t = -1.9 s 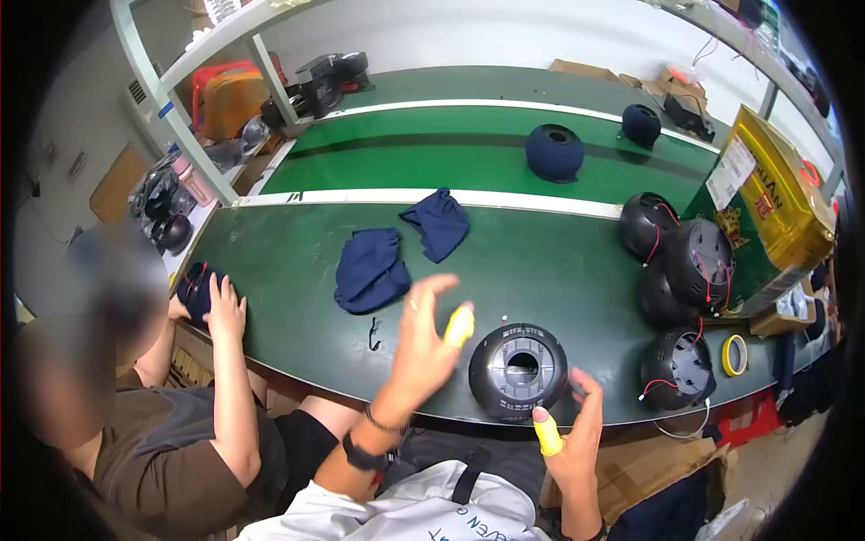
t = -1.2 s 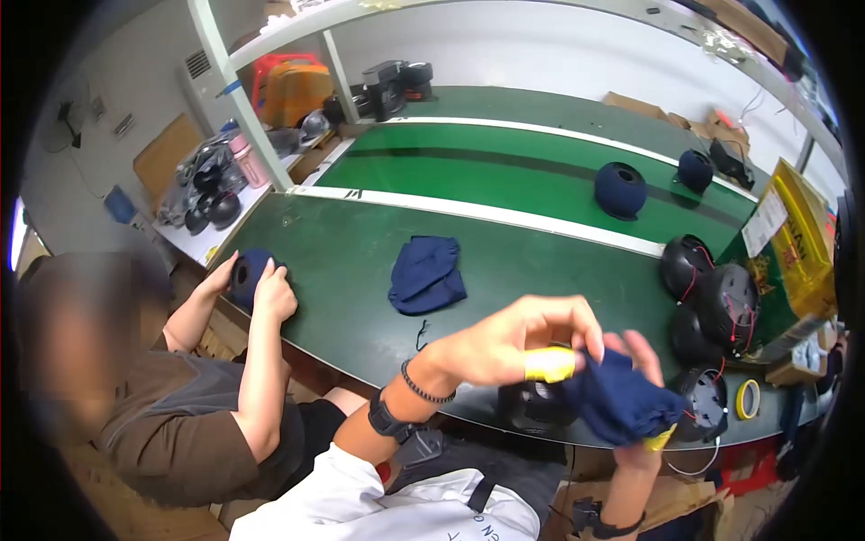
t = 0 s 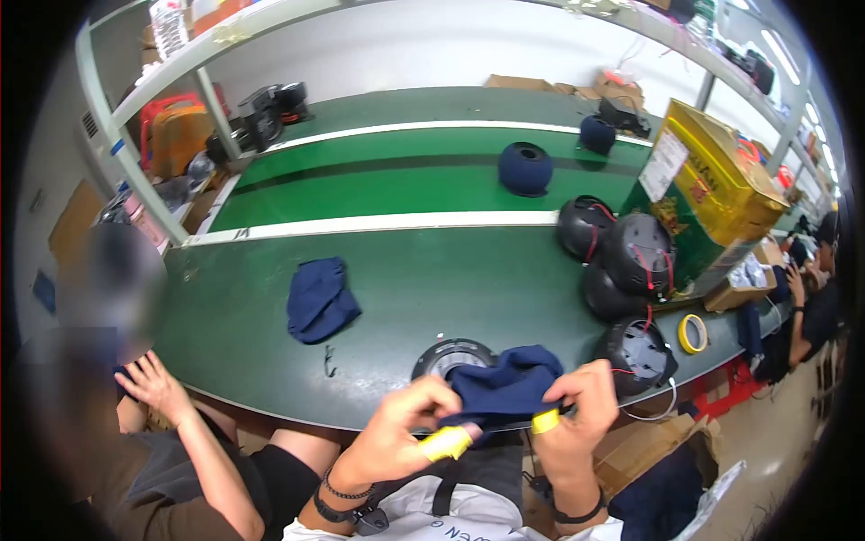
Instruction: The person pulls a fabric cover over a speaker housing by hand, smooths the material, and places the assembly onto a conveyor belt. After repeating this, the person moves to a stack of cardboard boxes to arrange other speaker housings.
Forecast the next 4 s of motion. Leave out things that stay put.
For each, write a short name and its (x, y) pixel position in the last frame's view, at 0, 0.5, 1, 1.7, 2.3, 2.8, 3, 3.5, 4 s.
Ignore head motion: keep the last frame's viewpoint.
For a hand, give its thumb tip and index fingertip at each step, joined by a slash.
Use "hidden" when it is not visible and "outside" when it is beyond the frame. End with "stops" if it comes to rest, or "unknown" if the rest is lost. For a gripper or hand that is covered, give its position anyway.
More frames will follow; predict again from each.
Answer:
black round speaker housing: (449, 368) (449, 368) (449, 368) (449, 368) (449, 368) (449, 368) (457, 385) (463, 411) (463, 411)
navy fabric cover: (503, 385) (518, 387) (530, 490) (510, 466) (475, 446) (454, 429) (453, 427) (463, 446) (453, 447)
left hand: (473, 434)/(456, 416) (416, 432)/(417, 390) (504, 501)/(537, 476) (483, 507)/(501, 448) (462, 500)/(484, 467) (424, 460)/(431, 441) (437, 452)/(444, 439) (425, 506)/(434, 498) (420, 480)/(435, 464)
right hand: (545, 395)/(548, 390) (580, 442)/(590, 420) (583, 513)/(566, 506) (537, 499)/(534, 487) (516, 483)/(508, 469) (497, 463)/(499, 443) (482, 461)/(483, 449) (517, 514)/(495, 502) (496, 471)/(495, 456)

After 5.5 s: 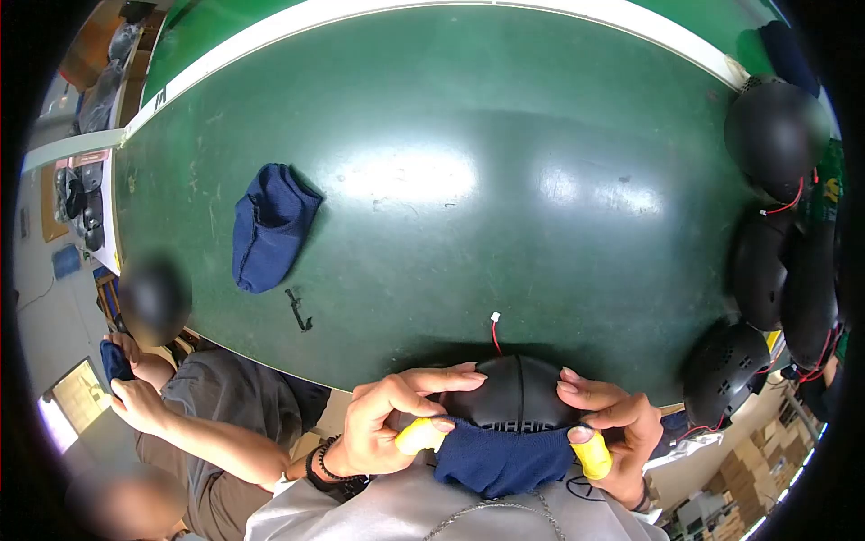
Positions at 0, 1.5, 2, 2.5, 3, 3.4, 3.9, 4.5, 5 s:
black round speaker housing: (511, 399) (531, 426) (516, 430) (517, 429) (524, 432) (538, 424) (555, 412) (540, 419) (537, 450)
navy fabric cover: (503, 457) (521, 487) (484, 487) (489, 480) (497, 480) (517, 470) (532, 461) (529, 430) (536, 447)
left hand: (450, 424)/(430, 412) (469, 459)/(451, 443) (445, 495)/(452, 487) (453, 464)/(451, 462) (460, 459)/(445, 445) (472, 435)/(455, 422) (480, 411)/(457, 395) (470, 372)/(477, 361) (448, 455)/(524, 365)
right hand: (559, 433)/(589, 423) (619, 458)/(638, 444) (519, 497)/(525, 491) (537, 475)/(542, 475) (554, 467)/(573, 465) (577, 447)/(605, 448) (597, 427)/(621, 421) (603, 396)/(606, 390) (609, 487)/(580, 366)

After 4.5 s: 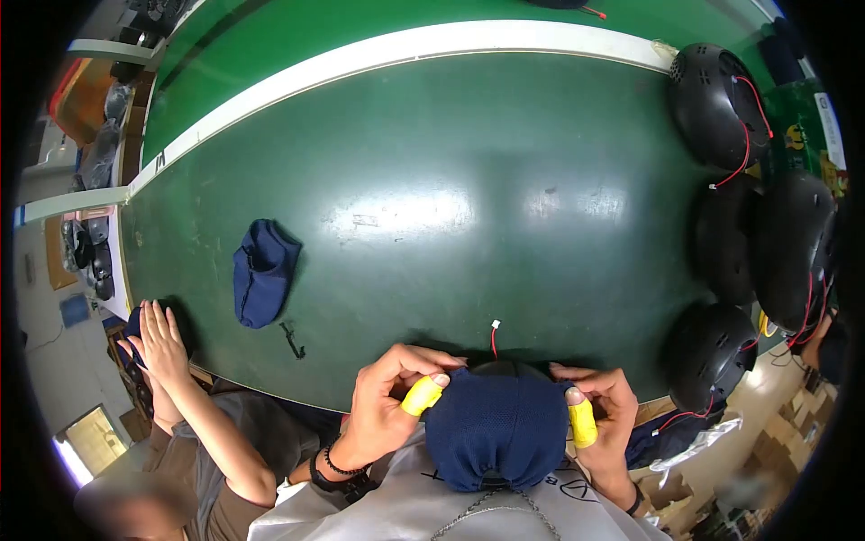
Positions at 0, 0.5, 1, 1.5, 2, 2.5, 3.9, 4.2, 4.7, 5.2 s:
black round speaker housing: (500, 417) (493, 443) (487, 457) (478, 445) (484, 450) (482, 471) (504, 384) (513, 407) (518, 375) (511, 431)
navy fabric cover: (497, 430) (493, 442) (487, 449) (479, 432) (483, 446) (481, 474) (502, 393) (512, 416) (518, 382) (511, 433)
left hand: (437, 381)/(441, 369) (407, 444)/(478, 368) (430, 497)/(464, 395) (415, 486)/(481, 377) (406, 434)/(471, 379) (434, 487)/(472, 409) (451, 387)/(409, 369) (427, 410)/(400, 385) (480, 384)/(430, 282) (501, 451)/(519, 391)
right hand: (569, 393)/(573, 388) (568, 476)/(531, 365) (506, 520)/(530, 414) (522, 507)/(509, 380) (547, 492)/(514, 380) (494, 513)/(503, 413) (558, 400)/(591, 389) (603, 404)/(617, 399) (585, 391)/(620, 331) (516, 446)/(570, 375)

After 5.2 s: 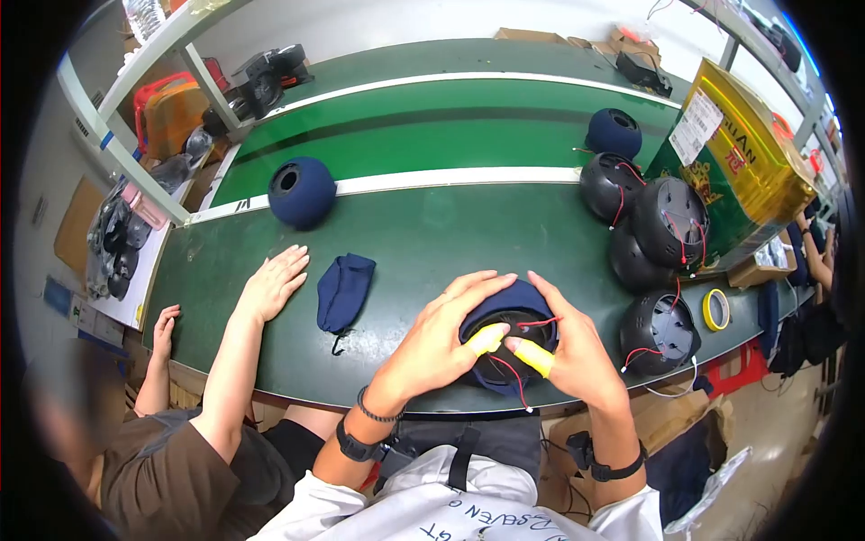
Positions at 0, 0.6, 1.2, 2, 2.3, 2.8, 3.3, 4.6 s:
black round speaker housing: (508, 335) (488, 342) (505, 331) (515, 106) (587, 125) stops
navy fabric cover: (508, 331) (488, 333) (505, 323) (515, 106) (587, 127) stops
bunch of navy fabric covers: hidden hidden hidden hidden hidden (662, 468) (662, 471) (348, 283)
left hand: (504, 335)/(506, 273) (472, 352)/(499, 294) (489, 344)/(465, 273) (515, 131)/(490, 106) (523, 170)/(523, 125) (534, 346)/(556, 296) (532, 341)/(552, 292) (313, 320)/(275, 293)
right hand: (513, 341)/(531, 280) (509, 346)/(522, 291) (525, 324)/(549, 269) (605, 457)/(608, 414) (719, 463)/(722, 456) (639, 454)/(670, 448) (651, 470)/(667, 467) (348, 329)/(325, 241)

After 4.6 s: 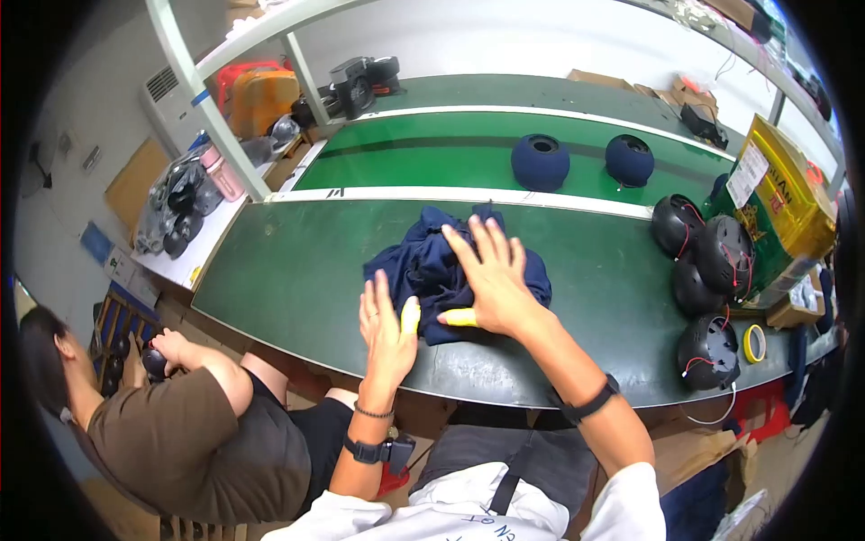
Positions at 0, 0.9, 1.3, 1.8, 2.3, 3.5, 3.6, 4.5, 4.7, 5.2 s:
black round speaker housing: (708, 352) (693, 360) (585, 346) (594, 335) (600, 348) (611, 336) stops
navy fabric cover: hidden hidden hidden hidden hidden (618, 296) (619, 298) (619, 395) (619, 406) (635, 458)
left hand: (415, 303)/(378, 272) (577, 369)/(563, 288) (560, 350)/(554, 300) (575, 467)/(602, 415) (551, 364)/(541, 312) (637, 371)/(585, 274) (617, 352)/(584, 274) (570, 330)/(609, 338) (562, 342)/(592, 344) (574, 470)/(602, 435)
right hand: (449, 316)/(451, 227) (681, 395)/(708, 377) (625, 347)/(635, 319) (656, 289)/(654, 280) (622, 319)/(606, 299) (632, 332)/(633, 302) (639, 334)/(636, 304) (688, 374)/(657, 368) (676, 395)/(630, 391) (623, 472)/(614, 467)

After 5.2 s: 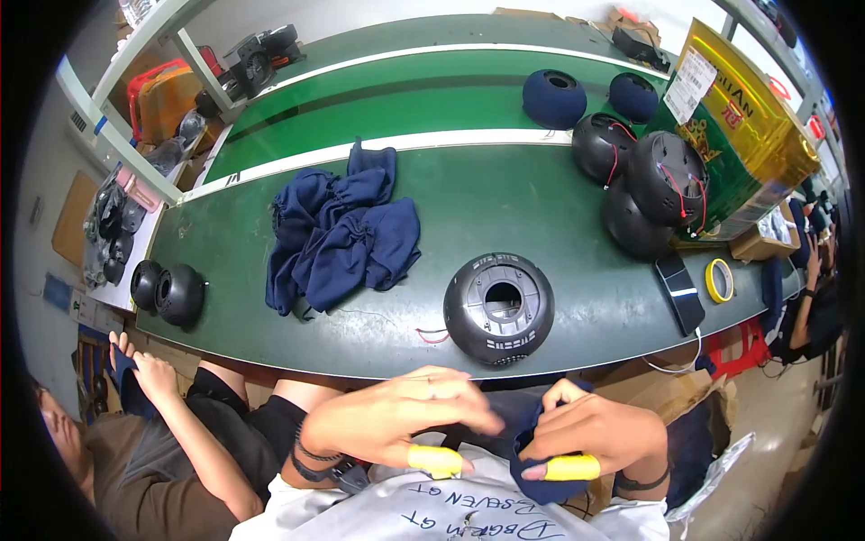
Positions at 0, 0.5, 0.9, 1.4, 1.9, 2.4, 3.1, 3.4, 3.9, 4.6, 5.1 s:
black round speaker housing: (499, 308) (499, 308) (515, 336) (506, 357) (506, 357) (508, 355) (515, 317) (518, 308) (515, 304) stops
navy fabric cover: (551, 453) (532, 424) (538, 466) (501, 480) (482, 427) (502, 414) (513, 356) (514, 339) (516, 333) (515, 323) (513, 318)
left hand: (461, 472)/(496, 429) (447, 388)/(457, 335) (501, 322)/(514, 286) (463, 485)/(491, 470) (437, 436)/(460, 423) (459, 414)/(463, 395) (475, 339)/(464, 322) (473, 327)/(460, 314) (474, 317)/(462, 312) (482, 303)/(468, 300) (482, 298)/(472, 298)
right hand: (534, 472)/(525, 462) (574, 466)/(569, 450) (585, 502)/(575, 491) (573, 517)/(552, 515) (523, 446)/(521, 433) (535, 420)/(540, 400) (550, 369)/(565, 351) (549, 343)/(574, 334) (547, 337)/(572, 320) (546, 325)/(566, 314) (557, 304)/(566, 307)

